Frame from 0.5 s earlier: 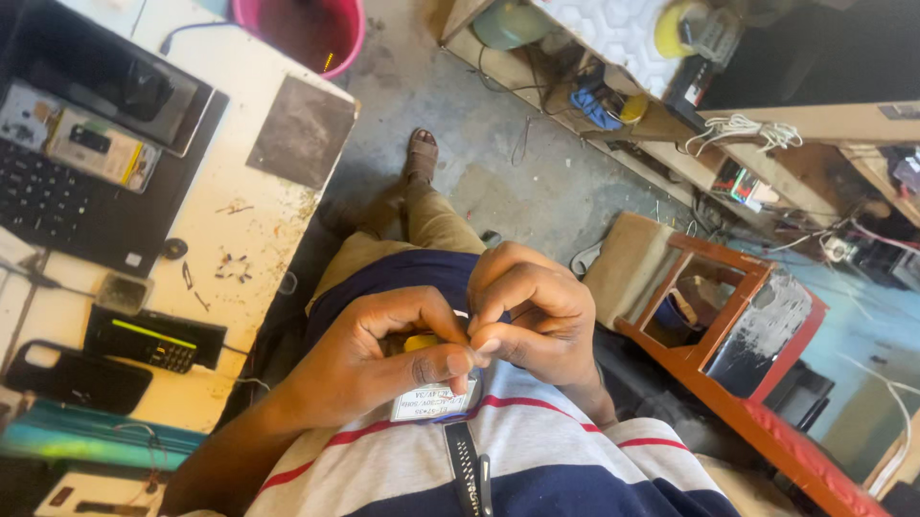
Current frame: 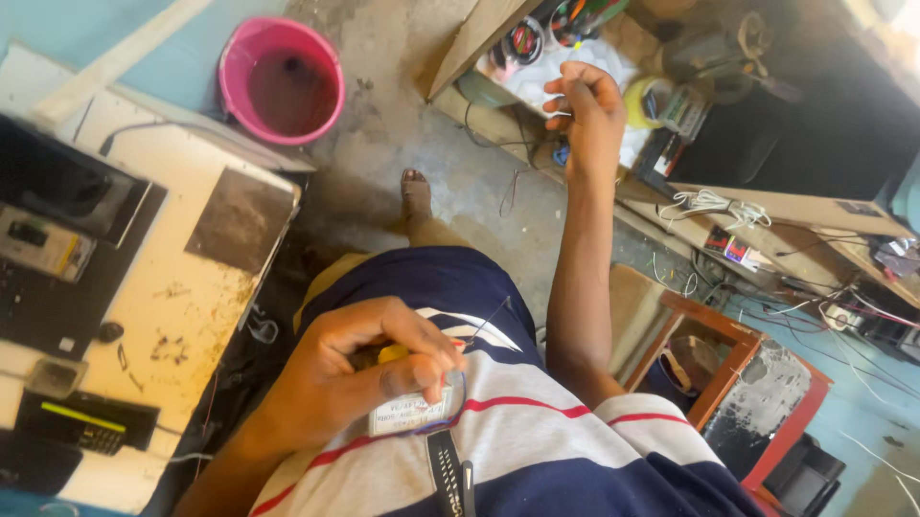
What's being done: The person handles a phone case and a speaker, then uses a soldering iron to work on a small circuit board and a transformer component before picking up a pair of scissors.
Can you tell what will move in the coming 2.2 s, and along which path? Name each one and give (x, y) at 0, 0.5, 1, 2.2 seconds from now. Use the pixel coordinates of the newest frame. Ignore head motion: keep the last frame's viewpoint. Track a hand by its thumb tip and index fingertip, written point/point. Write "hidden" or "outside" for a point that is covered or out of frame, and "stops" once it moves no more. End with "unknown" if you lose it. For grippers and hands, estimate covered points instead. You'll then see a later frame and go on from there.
small yellow transformer component with wire: (394, 353) (462, 269) (484, 245) (471, 250)
orange-handled scissors: (575, 13) hidden hidden (653, 52)
left hand: (428, 372)/(433, 364) (501, 281)/(500, 275) (524, 258)/(525, 252) (511, 260)/(515, 253)
right hand: (571, 74)/(565, 71) (581, 3)/(590, 13) (583, 3)/(590, 1) (660, 60)/(667, 45)

